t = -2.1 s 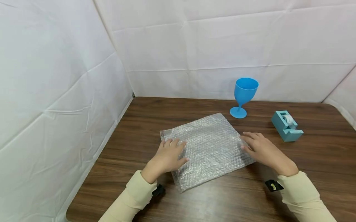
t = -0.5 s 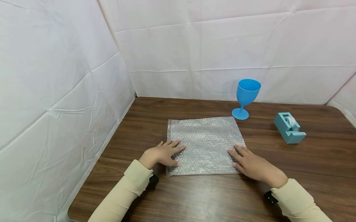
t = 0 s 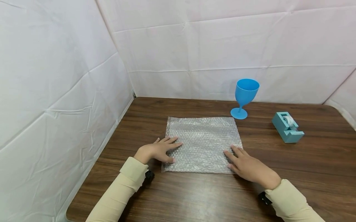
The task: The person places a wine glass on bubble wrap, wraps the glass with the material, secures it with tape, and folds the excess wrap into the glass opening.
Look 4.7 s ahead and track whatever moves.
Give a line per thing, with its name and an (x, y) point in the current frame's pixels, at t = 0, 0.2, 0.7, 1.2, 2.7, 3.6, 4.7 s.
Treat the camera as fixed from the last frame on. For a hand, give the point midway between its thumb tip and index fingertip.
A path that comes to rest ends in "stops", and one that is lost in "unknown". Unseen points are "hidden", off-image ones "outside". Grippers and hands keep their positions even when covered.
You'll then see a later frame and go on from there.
blue plastic wine glass: (245, 97) (245, 97) (245, 97) (245, 97) (245, 97) (245, 100) (256, 104)
left hand: (181, 150) (181, 150) (178, 148) (178, 149) (227, 110) (238, 112) (237, 114)

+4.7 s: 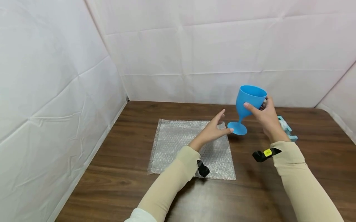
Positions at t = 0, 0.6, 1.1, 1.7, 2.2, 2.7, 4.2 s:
blue plastic wine glass: (247, 107) (236, 128) (222, 142) (200, 143) (181, 138) (168, 135) (162, 136)
left hand: (228, 118) (225, 125) (215, 131) (195, 131) (177, 129) (166, 127) (160, 128)
right hand: (254, 99) (244, 113) (229, 124) (208, 125) (188, 123) (177, 122) (172, 125)

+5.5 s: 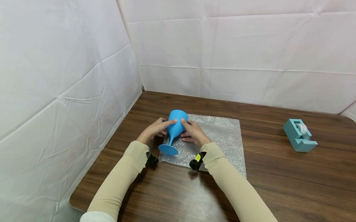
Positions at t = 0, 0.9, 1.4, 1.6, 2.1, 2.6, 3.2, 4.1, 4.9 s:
blue plastic wine glass: (175, 129) (177, 130) (178, 129) (179, 128) (181, 129) (181, 129) (183, 129) (185, 130) (186, 131)
left hand: (173, 121) (177, 120) (178, 118) (179, 117) (182, 116) (183, 116) (182, 116) (186, 117) (188, 117)
right hand: (185, 120) (188, 120) (190, 120) (191, 120) (193, 120) (194, 121) (195, 122) (196, 123) (198, 123)

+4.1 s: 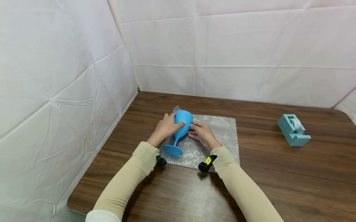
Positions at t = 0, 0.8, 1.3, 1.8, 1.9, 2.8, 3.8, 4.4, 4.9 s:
blue plastic wine glass: (181, 130) (182, 131) (184, 131) (184, 131) (184, 131) (186, 131) (189, 131) (191, 131) (193, 132)
left hand: (181, 117) (184, 117) (185, 117) (179, 115) (179, 116) (182, 118) (185, 118) (185, 117) (189, 118)
right hand: (193, 123) (194, 123) (194, 122) (195, 123) (195, 123) (197, 124) (200, 126) (201, 127) (202, 127)

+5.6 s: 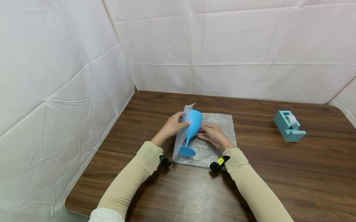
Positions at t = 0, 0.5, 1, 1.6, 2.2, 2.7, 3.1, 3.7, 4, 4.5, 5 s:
blue plastic wine glass: (192, 130) (193, 130) (194, 130) (195, 130) (196, 130) (196, 130) (197, 130) (198, 130) stops
left hand: (188, 117) (189, 117) (190, 117) (192, 117) (194, 117) (195, 117) (197, 117) (199, 117) (200, 118) (202, 118) (203, 118)
right hand: (201, 126) (202, 124) (203, 123) (204, 123) (204, 124) (205, 125) (206, 125) (207, 125) stops

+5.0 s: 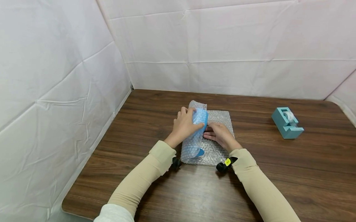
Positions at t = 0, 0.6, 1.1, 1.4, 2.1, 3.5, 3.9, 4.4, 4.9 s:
blue plastic wine glass: (198, 129) (199, 129) (200, 129) (201, 129) (201, 129) (204, 129) (206, 129) stops
left hand: (201, 116) (203, 117) (206, 117) (206, 117) (203, 112) (202, 114) (204, 114) (207, 114) (209, 115)
right hand: (207, 123) (209, 123) (209, 123) (211, 122) (210, 122) (214, 124) (215, 124) (219, 124) (219, 124)

